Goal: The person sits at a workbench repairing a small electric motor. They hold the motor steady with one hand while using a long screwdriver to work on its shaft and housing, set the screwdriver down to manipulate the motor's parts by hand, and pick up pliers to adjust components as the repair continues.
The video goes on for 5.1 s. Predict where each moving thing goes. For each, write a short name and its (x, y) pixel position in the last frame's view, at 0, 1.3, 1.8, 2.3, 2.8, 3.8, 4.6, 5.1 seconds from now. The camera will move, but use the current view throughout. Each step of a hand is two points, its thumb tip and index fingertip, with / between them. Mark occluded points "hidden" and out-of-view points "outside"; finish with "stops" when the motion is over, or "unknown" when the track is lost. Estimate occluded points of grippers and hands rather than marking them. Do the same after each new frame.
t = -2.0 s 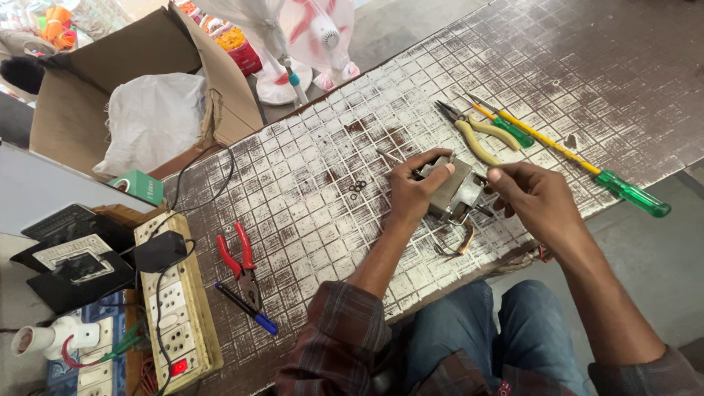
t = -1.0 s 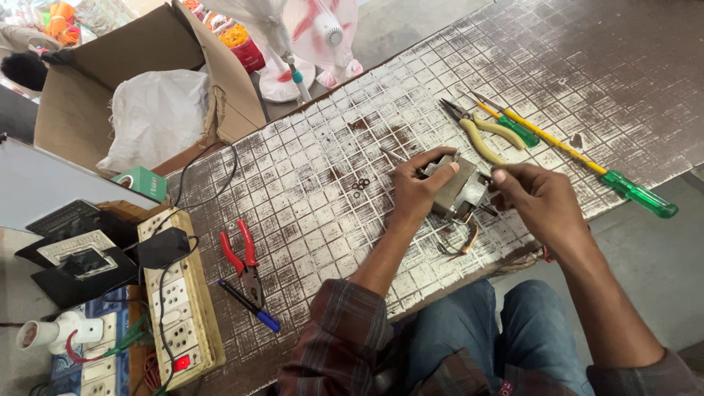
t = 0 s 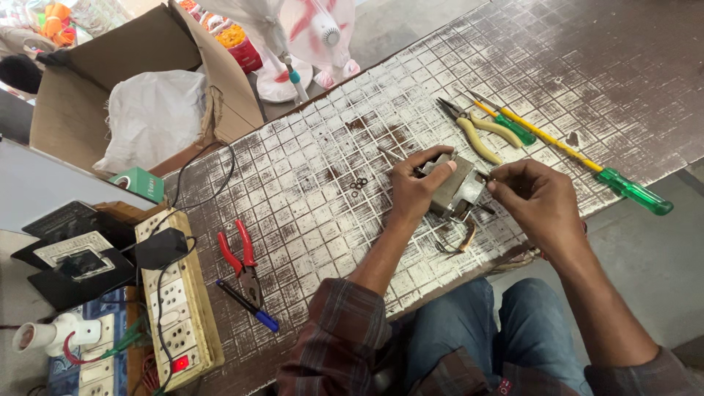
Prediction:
small metal electric motor: (454, 186) (455, 185) (454, 185) (454, 186) (454, 186) (443, 208) (441, 215) (441, 215)
long metal bolt: (484, 175) (485, 175) (486, 177) (485, 178) (486, 176) (477, 195) (475, 204) (483, 210)
left hand: (450, 167)/(451, 151) (450, 166)/(451, 151) (449, 165)/(450, 150) (449, 166)/(450, 150) (448, 166)/(450, 150) (437, 189)/(438, 172) (434, 200)/(433, 181) (433, 200)/(432, 179)
right hand: (490, 184)/(492, 175) (493, 178)/(489, 189) (490, 182)/(495, 175) (493, 183)/(490, 190) (490, 185)/(493, 178) (484, 210)/(487, 200) (484, 218)/(486, 204) (495, 220)/(500, 210)

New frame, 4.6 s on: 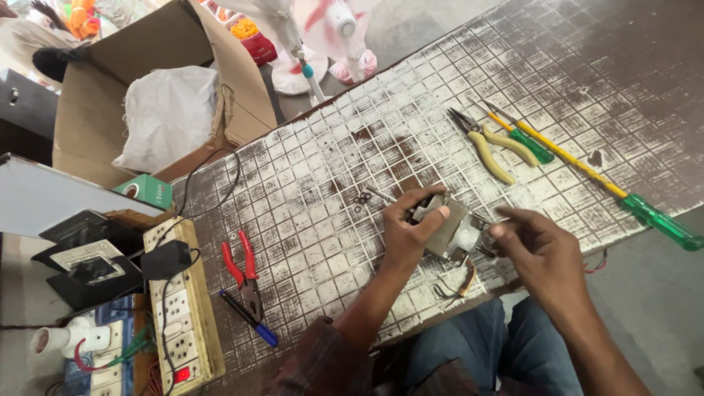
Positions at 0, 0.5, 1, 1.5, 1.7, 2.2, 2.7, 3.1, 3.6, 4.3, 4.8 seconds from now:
small metal electric motor: (450, 228) (449, 228) (446, 223) (445, 219) (445, 216) (445, 214) (445, 212) (452, 207) stops
long yellow screwdriver with green handle: (594, 175) (594, 175) (594, 175) (594, 175) (594, 175) (593, 171) (657, 232) (628, 342) (592, 332) (588, 329) (587, 329)
long metal bolt: (485, 220) (493, 228) (514, 210) stops
left hand: (443, 212)/(443, 192) (442, 212)/(442, 190) (440, 204)/(435, 183) (438, 201)/(436, 183) (438, 199)/(435, 181) (439, 196)/(436, 177) (438, 194)/(435, 175) (444, 190)/(441, 172) stops
right hand: (496, 232)/(499, 216) (507, 235)/(513, 225) (520, 223)/(530, 210) (456, 256)/(454, 244) (454, 260)/(453, 246) (620, 201)/(641, 187) (701, 324)/(703, 320) (700, 388)/(697, 376) (673, 390)/(663, 373) (674, 386)/(667, 374) (680, 382)/(658, 372)

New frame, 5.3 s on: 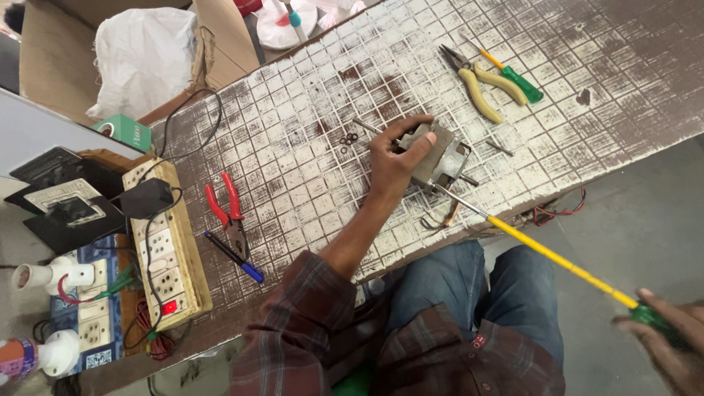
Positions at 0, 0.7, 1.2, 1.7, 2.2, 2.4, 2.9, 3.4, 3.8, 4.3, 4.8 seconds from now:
long yellow screwdriver with green handle: (570, 267) (563, 272) (564, 260) (575, 269) (560, 276) (556, 277) (556, 277) (557, 280) (558, 279) (560, 278) (555, 281)
right hand: (631, 338)/(631, 320) (642, 319)/(626, 308) (611, 310)/(628, 284) (631, 320)/(639, 308) (635, 324)/(624, 312) (634, 325)/(622, 315) (632, 326)/(618, 320) (638, 328)/(617, 322) (644, 335)/(626, 332) (636, 329)/(629, 323) (629, 327)/(618, 331)

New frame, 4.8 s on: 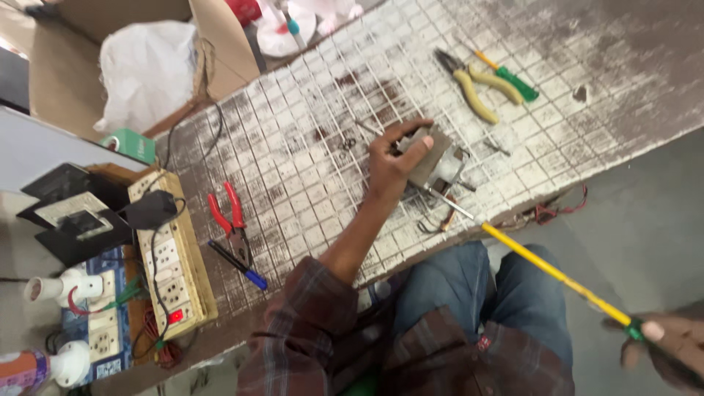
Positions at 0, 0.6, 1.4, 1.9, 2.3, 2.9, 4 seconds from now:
long yellow screwdriver with green handle: (563, 279) (566, 266) (578, 239) (580, 240) (583, 234) (583, 222) (577, 224)
right hand: (641, 324)/(631, 329) (634, 305)/(627, 294) (640, 271)/(632, 258) (604, 258)/(598, 251) (605, 248)/(609, 237) (578, 232)/(584, 212) (554, 226)/(558, 219)

